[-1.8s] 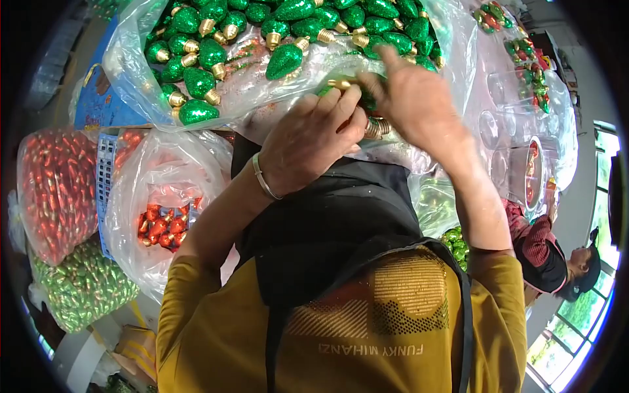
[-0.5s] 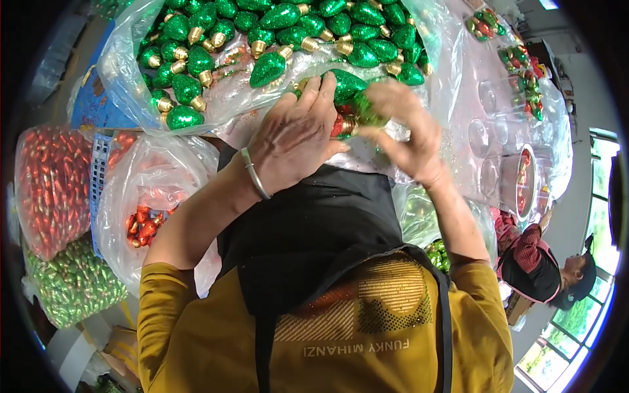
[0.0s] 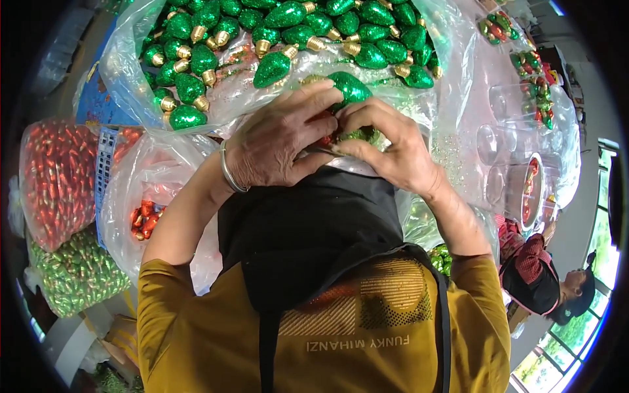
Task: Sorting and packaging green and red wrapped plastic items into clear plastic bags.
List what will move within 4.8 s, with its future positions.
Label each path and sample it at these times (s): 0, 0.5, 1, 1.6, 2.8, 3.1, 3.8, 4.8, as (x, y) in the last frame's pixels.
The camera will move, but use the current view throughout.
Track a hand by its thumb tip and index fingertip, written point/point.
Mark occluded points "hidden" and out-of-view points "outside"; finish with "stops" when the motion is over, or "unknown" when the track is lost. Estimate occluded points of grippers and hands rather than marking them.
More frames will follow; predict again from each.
clear plastic tub of bulb ornaments: (342, 133) (334, 128) (342, 121) (335, 118) (496, 138) (471, 56) (472, 7) hidden
lime glitter bulb ornament: (362, 134) (345, 136) (341, 131) (335, 136) (553, 136) (494, 42) hidden hidden
left hand: (324, 152)/(337, 122) (316, 146)/(333, 117) (307, 138)/(322, 109) (316, 142)/(325, 111) (248, 85)/(249, 54) (164, 133)/(160, 124) (145, 158)/(140, 153) (188, 224)/(173, 212)
right hand: (346, 146)/(346, 136) (359, 136)/(347, 113) (356, 145)/(336, 121) (352, 133)/(335, 120) (559, 165)/(563, 168) (501, 53)/(505, 51) (520, 103)/(523, 106) (487, 159)/(491, 153)

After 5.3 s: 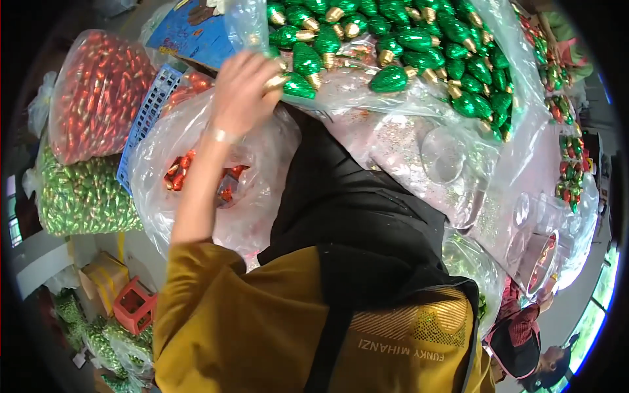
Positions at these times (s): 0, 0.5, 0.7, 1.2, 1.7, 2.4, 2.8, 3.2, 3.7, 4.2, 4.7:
red glitter bulb ornament: hidden hidden (283, 57) (375, 101) (439, 146) stops
green glitter bulb ornament: hidden (285, 60) (303, 5) (494, 132) (452, 156) stops
lime glitter bulb ornament: hidden hidden hidden (518, 181) (459, 386) hidden hidden hidden hidden hidden hidden
lime glitter bulb ornament: hidden hidden hidden hidden hidden hidden hidden (487, 289) (490, 164) (462, 163) (462, 174)
left hand: (277, 80)/(275, 69) (287, 61)/(309, 50) (334, 29)/outside (505, 161)/(527, 128) (471, 136)/(489, 120) (472, 129)/(482, 124) (389, 73)/(393, 60) (203, 158)/(203, 162) (216, 179)/(216, 177) (218, 170)/(208, 165) (213, 178)/(205, 170)
right hand: (462, 293)/(466, 287) (433, 273)/(433, 266) (467, 293)/(478, 294) (526, 193)/(517, 173) (464, 388)/(464, 383) outside (403, 305)/(410, 302) (484, 285)/(486, 281) (485, 156)/(487, 139) (450, 151)/(450, 151) (462, 157)/(466, 155)

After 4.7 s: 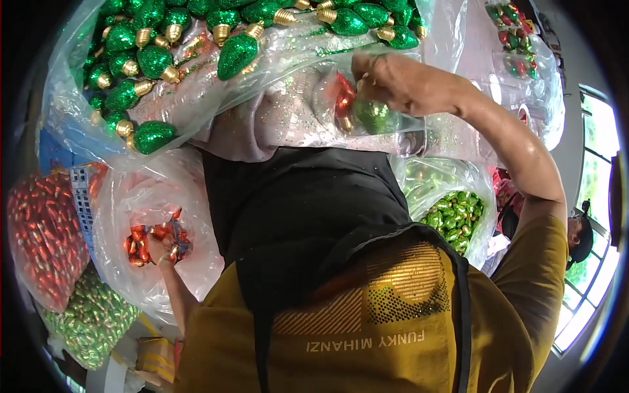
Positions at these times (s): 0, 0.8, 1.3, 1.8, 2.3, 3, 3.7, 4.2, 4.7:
clear plastic tub: (362, 106) (362, 106) (362, 106) (362, 106) (362, 106) (346, 120) (340, 101) (340, 102) (346, 103)
lime glitter bulb ornament: (374, 115) (360, 120) (360, 120) (360, 120) (360, 120) (360, 120) (360, 120) (360, 120) hidden
red glitter bulb ornament: hidden (176, 164) (345, 56) (387, 60) (374, 81) (364, 84) (357, 85) (353, 79) (350, 77)
green glitter bulb ornament: hidden hidden (411, 29) (461, 88) (401, 146) (420, 106) (413, 55) (395, 68) (375, 109)
left hand: (166, 233)/(156, 231) (195, 179)/(163, 140) (349, 80)/outside (399, 64)/(399, 25) (363, 84)/(392, 67) (356, 97)/(351, 95) (351, 75)/(350, 73) (349, 60)/(341, 62) (350, 57)/(343, 56)
right hand: (363, 96)/(369, 88) (404, 105)/(387, 89) (413, 15)/(406, 9) (484, 76)/(469, 67) (404, 147)/(397, 135) (422, 114)/(399, 107) (455, 31)/(437, 8) (427, 38)/(432, 31) (389, 70)/(396, 55)

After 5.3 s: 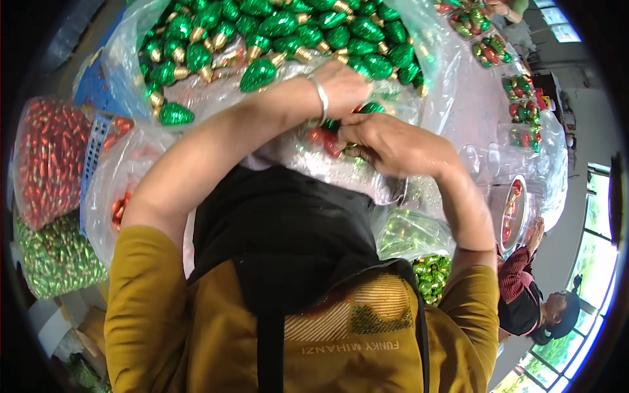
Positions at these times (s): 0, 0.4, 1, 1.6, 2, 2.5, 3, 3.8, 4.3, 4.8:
clear plastic tub: (346, 136) (349, 135) (344, 143) (341, 144) (343, 138) (339, 130) (345, 135) (340, 140) (333, 138) (326, 125)
red glitter bulb ornament: hidden hidden hidden hidden (350, 112) (349, 113) (342, 101) stops
green glitter bulb ornament: (370, 112) (342, 138) stops
lime glitter bulb ornament: hidden hidden hidden hidden hidden hidden hidden (346, 130) (326, 132) (311, 117)
left hand: (350, 101)/(343, 100) (355, 111)/(362, 107) (358, 116)/(360, 109) (333, 101)/(359, 90) (334, 99)/(350, 96) (333, 105)/(346, 95) (323, 93)/(335, 79) (313, 147)/(322, 129) (297, 133)/(319, 129) (269, 114)/(280, 108)
right hand: (356, 150)/(347, 144) (392, 56)/(391, 50) (393, 126)/(391, 119) (345, 143)/(336, 127) (362, 122)/(367, 117) (449, 158)/(450, 156) (395, 266)/(407, 266) (345, 132)/(365, 115) (339, 143)/(332, 121) (481, 270)/(477, 270)

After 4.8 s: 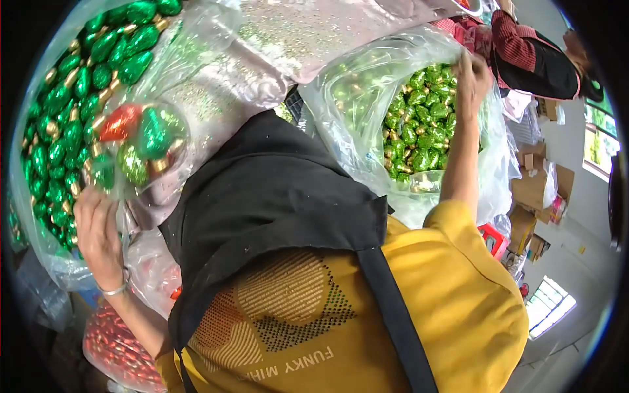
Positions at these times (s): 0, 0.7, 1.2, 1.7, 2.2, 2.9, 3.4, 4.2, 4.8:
clear plastic tub: (145, 142) (145, 142) (145, 142) (145, 142) (145, 142) (145, 142) (145, 142) (157, 153) (154, 158)
lime glitter bulb ornament: hidden (407, 64) hidden hidden hidden hidden (115, 106) (93, 116) (118, 174)
green glitter bulb ornament: hidden hidden hidden (177, 30) hidden hidden (74, 118) (82, 147) (94, 169)
red glitter bulb ornament: hidden hidden hidden hidden hidden (83, 276) (129, 151) (155, 174) (146, 182)
left hand: (109, 204)/(104, 198) (142, 306)/(143, 305) (217, 274)/(212, 277) (208, 290)/(210, 300) (210, 282)/(210, 280) (102, 277)/(74, 283) (135, 176)/(119, 139) (159, 207)/(147, 175) (159, 205)/(146, 186)
right hand: (464, 51)/(462, 54) (392, 47)/(393, 50) (135, 80)/(126, 59) (181, 57)/(175, 33) (185, 70)/(180, 40) (112, 126)/(111, 123) (60, 117)/(70, 84) (92, 152)/(72, 122) (100, 176)/(70, 130)

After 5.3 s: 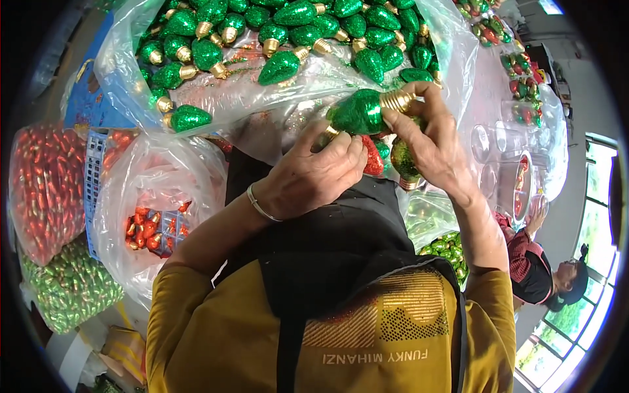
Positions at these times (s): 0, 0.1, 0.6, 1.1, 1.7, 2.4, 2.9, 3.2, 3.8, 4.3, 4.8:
clear plastic tub: (366, 147) (366, 147) (364, 137) (368, 139) (373, 136) (369, 137) (367, 147) (360, 151) (491, 103) (465, 24) (464, 18)
green glitter bulb ornament: (381, 150) (381, 150) (381, 150) hidden hidden hidden hidden hidden (517, 125) hidden hidden
lime glitter bulb ornament: (407, 157) (409, 160) (412, 112) (392, 110) (393, 113) (388, 117) (399, 127) (390, 132) (533, 94) hidden hidden
green glitter bulb ornament: (362, 112) (357, 110) (350, 114) (353, 115) (359, 113) (354, 113) (422, 89) (459, 79) (515, 69) hidden hidden
red glitter bulb ornament: (369, 157) (368, 156) (368, 151) (369, 151) (374, 153) (369, 156) (365, 169) (347, 170) (504, 97) (466, 16) (468, 8)
left hand: (345, 172)/(355, 152) (345, 173)/(353, 152) (349, 174)/(358, 140) (350, 170)/(355, 136) (355, 159)/(358, 136) (369, 172)/(371, 123) (373, 143)/(400, 119) (372, 144)/(401, 118) (293, 52)/(296, 23) (211, 78)/(208, 64) (239, 66)/(237, 54)
right hand: (392, 112)/(401, 93) (390, 112)/(396, 105) (411, 61)/(402, 59) (396, 89)/(392, 77) (392, 99)/(403, 82) (403, 106)/(401, 92) (397, 179)/(406, 156) (370, 188)/(375, 165) (535, 110)/(537, 112) (472, 18)/(474, 18) (499, 88)/(509, 79)

